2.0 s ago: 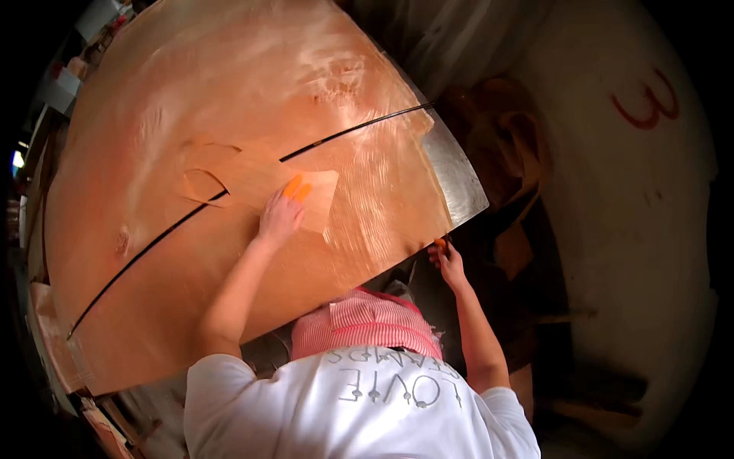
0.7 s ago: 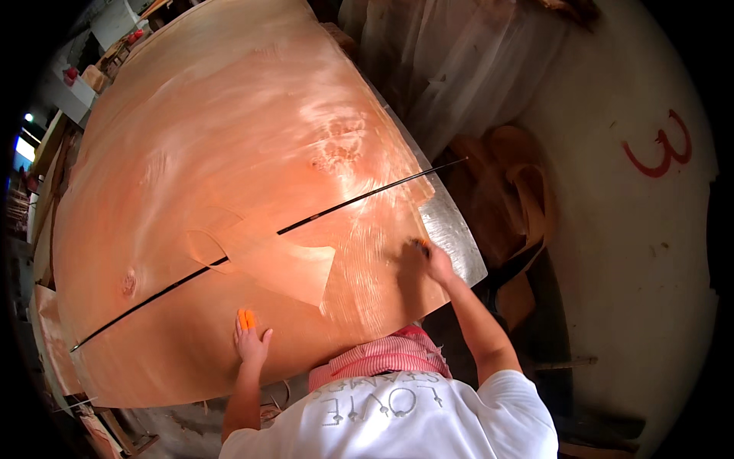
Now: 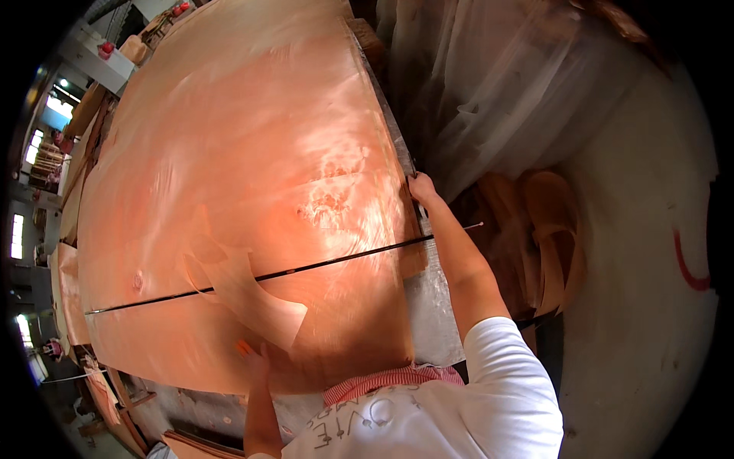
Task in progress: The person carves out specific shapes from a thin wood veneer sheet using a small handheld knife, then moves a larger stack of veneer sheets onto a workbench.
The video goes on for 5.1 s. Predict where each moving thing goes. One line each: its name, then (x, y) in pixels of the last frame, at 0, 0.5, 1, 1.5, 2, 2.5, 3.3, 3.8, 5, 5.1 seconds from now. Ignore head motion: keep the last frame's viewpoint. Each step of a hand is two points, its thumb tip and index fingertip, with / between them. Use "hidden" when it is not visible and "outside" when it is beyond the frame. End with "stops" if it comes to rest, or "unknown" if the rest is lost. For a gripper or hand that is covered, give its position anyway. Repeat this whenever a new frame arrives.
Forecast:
small utility knife: (413, 176) (402, 167) (396, 165) (403, 129) (443, 144) (393, 305) (387, 283) (384, 264) (390, 251) (390, 250)
long thin black rod: (235, 283) (235, 283) (235, 283) (235, 283) (235, 283) (235, 283) (235, 283) (214, 301) (179, 299) (181, 298)
veneer scrap with cutouts: (243, 291) (243, 291) (243, 291) (243, 291) (243, 291) (243, 291) (243, 291) (242, 290) (181, 277) (182, 276)
large veneer sheet: (247, 155) (259, 158) (256, 167) (261, 162) (227, 153) stops
large veneer sheet: (275, 333) (275, 333) (275, 333) (275, 333) (275, 333) (263, 302) (234, 280) (231, 273) stops
left hand: (263, 346)/(239, 342) (262, 353)/(238, 347) (263, 354)/(240, 347) (264, 355)/(239, 348) (265, 357)/(240, 349) (264, 347)/(240, 340) (244, 331)/(237, 327) (250, 312)/(251, 314) (187, 288)/(189, 285) (189, 290)/(191, 286)
right hand: (408, 172)/(414, 175) (394, 172)/(403, 174) (388, 174)/(399, 171) (397, 137)/(409, 132) (435, 151)/(434, 149) (404, 302)/(390, 284) (385, 286)/(380, 269) (372, 260)/(367, 262) (378, 240)/(373, 244) (376, 239)/(371, 244)

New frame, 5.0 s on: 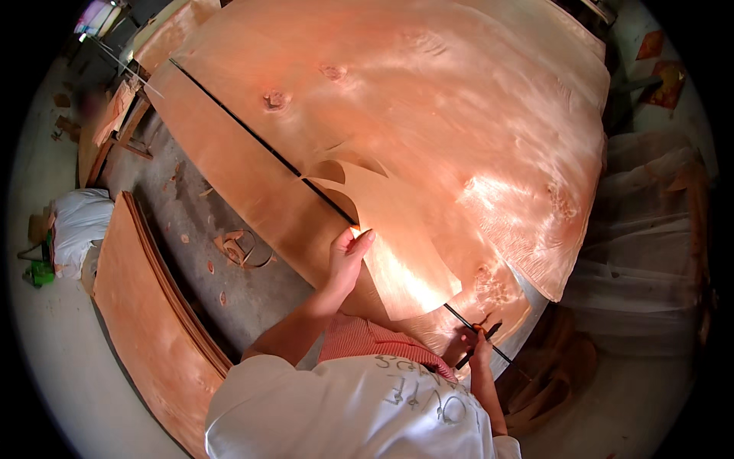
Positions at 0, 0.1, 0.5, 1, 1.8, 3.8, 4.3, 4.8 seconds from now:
small utility knife: (479, 343) (480, 344) (536, 275) (490, 342) (501, 341) (471, 315) (497, 306) (486, 272)
long thin black rod: (304, 179) (307, 182) (362, 123) (453, 156) stops
veneer scrap with cutouts: (392, 235) (395, 236) (411, 217) (473, 200) (467, 276) (467, 275) (470, 268) (467, 259)
left hand: (371, 233)/(373, 231) (371, 236)/(373, 233) (386, 215)/(387, 212) (440, 216)/(435, 212) (448, 285)/(441, 272) (460, 266)/(469, 243) stops
right hand: (482, 330)/(476, 326) (482, 329)/(476, 325) (542, 261)/(541, 252) (490, 330)/(485, 324) (493, 333)/(492, 333) (476, 331)/(474, 323) (512, 317)/(501, 307) (499, 287)/(490, 277)

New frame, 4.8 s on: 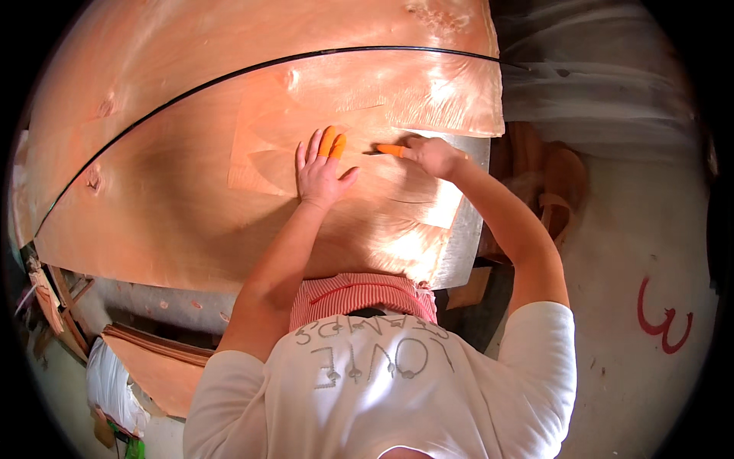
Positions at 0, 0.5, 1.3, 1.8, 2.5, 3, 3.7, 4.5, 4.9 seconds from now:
small utility knife: (390, 150) (430, 186) (458, 224) (473, 162) (479, 186) (493, 249) (444, 281) (446, 213) (440, 192)
veneer scrap with cutouts: (350, 161) (365, 170) (373, 167) (369, 167) (360, 164) (312, 199) (220, 249) stops
leaf-shaped veneer patch: hidden hidden hidden (404, 185) (404, 185) (404, 185) (404, 185) (389, 174) (390, 174)
white tape piece: hidden hidden hidden hidden hidden hidden (434, 284) (428, 210) (426, 195)
left hand: (355, 169)/(341, 140) (365, 173)/(370, 157) (363, 172)/(375, 151) (364, 172)/(375, 154) (364, 168)/(348, 132) (266, 214)/(260, 203) (314, 220)/(311, 191) (403, 226)/(417, 196) (411, 228)/(424, 199)
right hand: (416, 158)/(399, 152) (442, 207)/(438, 193) (455, 227)/(461, 213) (462, 170)/(472, 161) (480, 201)/(484, 184) (476, 255)/(486, 239) (441, 286)/(444, 280) (430, 219)/(426, 226) (425, 201)/(423, 207)

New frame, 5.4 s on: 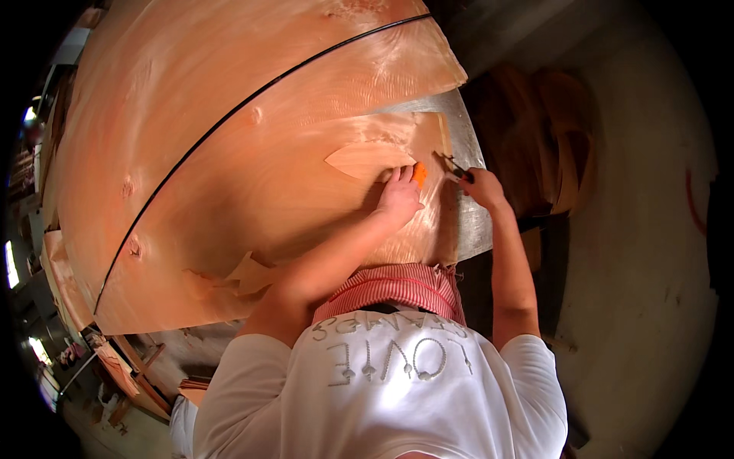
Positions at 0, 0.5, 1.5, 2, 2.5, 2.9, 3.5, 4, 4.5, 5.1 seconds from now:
small utility knife: (460, 171) (383, 149) (346, 141) (380, 129) (399, 121) (389, 132) (391, 161) (434, 171) (397, 219) (382, 241)
leaf-shaped veneer patch: (369, 160) (367, 166) (346, 160) (369, 149) (377, 157) (368, 158) (364, 162) (371, 162) stops
white tape piece: (452, 178) (363, 163) hidden hidden (324, 161) stops
white tape piece: hidden hidden hidden hidden hidden (379, 145) (382, 177) (381, 178) (387, 182) (387, 182)
left hand: (419, 209)/(411, 188) (357, 196)/(346, 169) (354, 194)/(329, 170) (368, 170)/(361, 154) (367, 164)/(362, 152) (364, 171)/(353, 145) (381, 206)/(375, 175) (391, 215)/(387, 183) (329, 275)/(310, 243) (309, 279)/(302, 261)
right hand: (459, 181)/(463, 181) (380, 167)/(375, 162) (355, 149)/(356, 140) (376, 146)/(383, 142) (402, 135)/(408, 130) (388, 150)/(390, 147) (390, 180)/(397, 174) (425, 183)/(426, 185) (409, 216)/(397, 202) (399, 238)/(384, 217)

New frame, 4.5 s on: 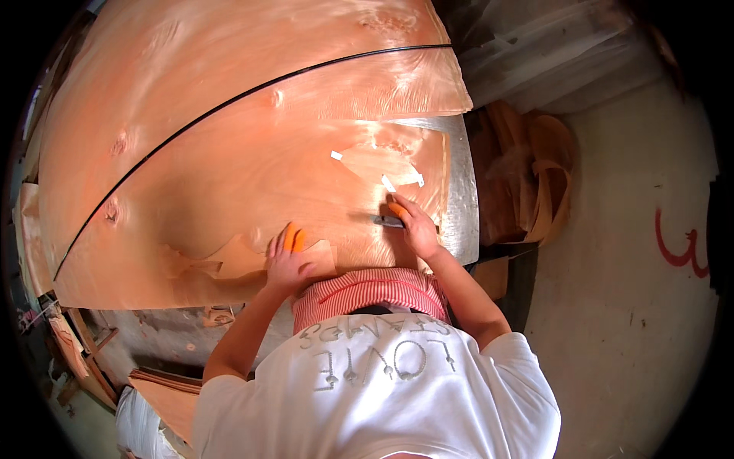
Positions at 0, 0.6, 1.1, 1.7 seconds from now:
small utility knife: (392, 221) (373, 241) (379, 229) (347, 217)
veneer scrap with cutouts: (241, 257) (241, 258) (215, 325) (262, 381)
large veneer sheet: (252, 195) (242, 206) (203, 222) (179, 236)
left hand: (317, 267)/(304, 232) (295, 270)/(292, 250) (249, 346)/(245, 339) (256, 393)/(258, 390)
right hand: (404, 220)/(395, 205) (390, 240)/(379, 219) (394, 231)/(379, 212) (342, 224)/(340, 206)

